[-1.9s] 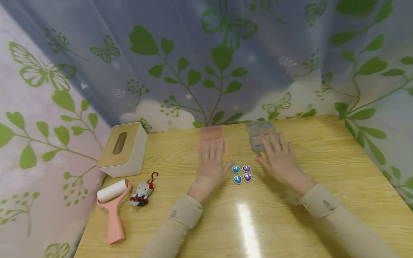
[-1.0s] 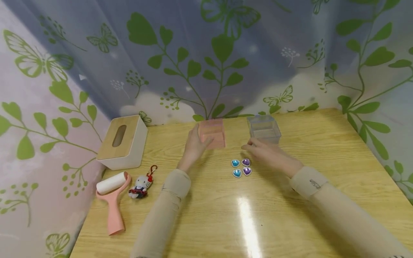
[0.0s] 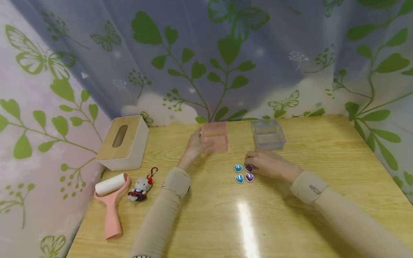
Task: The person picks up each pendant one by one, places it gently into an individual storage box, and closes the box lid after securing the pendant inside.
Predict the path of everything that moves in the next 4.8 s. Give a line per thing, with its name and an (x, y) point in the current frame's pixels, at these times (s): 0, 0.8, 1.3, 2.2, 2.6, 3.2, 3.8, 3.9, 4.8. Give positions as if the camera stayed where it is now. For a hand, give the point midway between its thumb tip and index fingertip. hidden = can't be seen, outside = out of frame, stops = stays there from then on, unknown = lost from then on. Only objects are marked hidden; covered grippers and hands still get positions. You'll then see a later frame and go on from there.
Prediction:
purple heart pendant: (249, 168) (249, 165) (251, 164) (252, 165) (251, 162) (248, 152) (242, 140) (240, 139) (222, 129)
right hand: (246, 168) (248, 166) (250, 165) (249, 166) (246, 162) (244, 153) (238, 142) (236, 140) (219, 131)

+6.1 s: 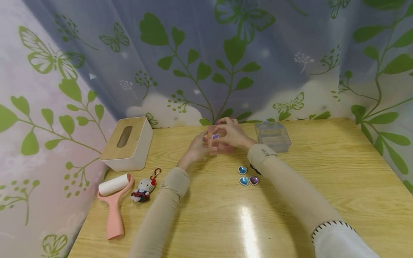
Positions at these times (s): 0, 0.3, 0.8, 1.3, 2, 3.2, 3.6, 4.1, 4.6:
purple heart pendant: (216, 136) (214, 138) (214, 142) (212, 143) (216, 145) stops
purple heart pendant: (254, 181) (254, 181) (254, 181) (254, 181) (254, 181) (254, 181) (254, 180) (255, 180) (254, 171)
right hand: (213, 137) (212, 139) (213, 143) (214, 143) (224, 128) (249, 172) (249, 179) (250, 181) (251, 171)

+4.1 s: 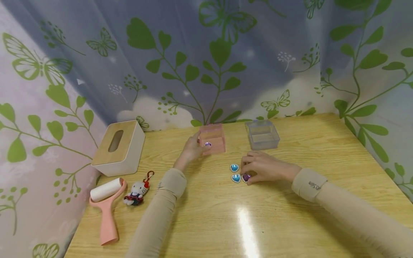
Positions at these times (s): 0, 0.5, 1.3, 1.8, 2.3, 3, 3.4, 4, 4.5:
purple heart pendant: (247, 177) (246, 169) (239, 141) (226, 133) (214, 136) (215, 139) (216, 140) (218, 144) (218, 144)
right hand: (242, 178) (242, 168) (235, 142) (223, 134) (212, 136) (214, 144) (211, 147) (229, 120) (263, 122)

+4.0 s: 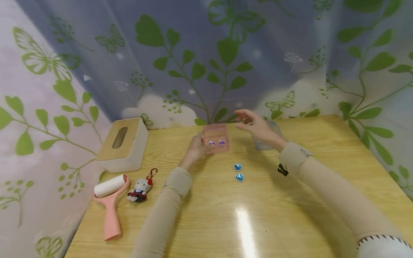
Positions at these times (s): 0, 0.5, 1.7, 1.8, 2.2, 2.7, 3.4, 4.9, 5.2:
blue heart pendant: (238, 167) (238, 167) (238, 167) (238, 167) (238, 166) (238, 164) (243, 134) (258, 134) (258, 137)
left hand: (208, 137) (208, 136) (237, 161) (237, 163) (239, 166) (239, 164) (245, 135) (259, 136) (258, 136)
right hand: (234, 119) (268, 122) (269, 131) stops

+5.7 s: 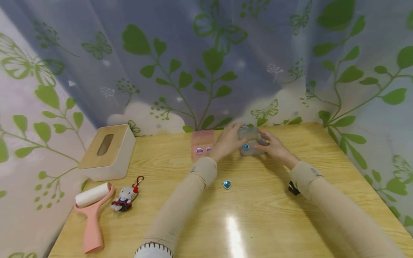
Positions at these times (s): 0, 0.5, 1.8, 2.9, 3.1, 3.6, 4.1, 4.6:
blue heart pendant: (226, 184) (226, 184) (226, 184) (239, 144) (242, 142) (246, 140) (252, 142) (252, 142)
left hand: (245, 132) (236, 152) (227, 184) (240, 145) (243, 142) (247, 139) (252, 141) (252, 144)

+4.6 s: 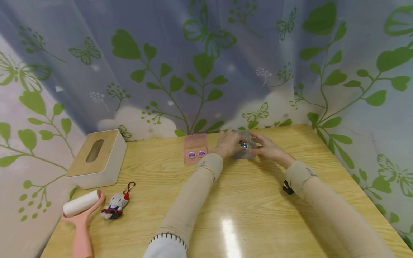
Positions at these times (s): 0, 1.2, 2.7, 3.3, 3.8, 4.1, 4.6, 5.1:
left hand: (244, 146) (223, 131) (229, 130) (228, 123) (228, 128) (231, 132) (231, 138) (231, 141)
right hand: (248, 140) (249, 124) (247, 124) (249, 122) (248, 126) (248, 129) (248, 135) (247, 140)

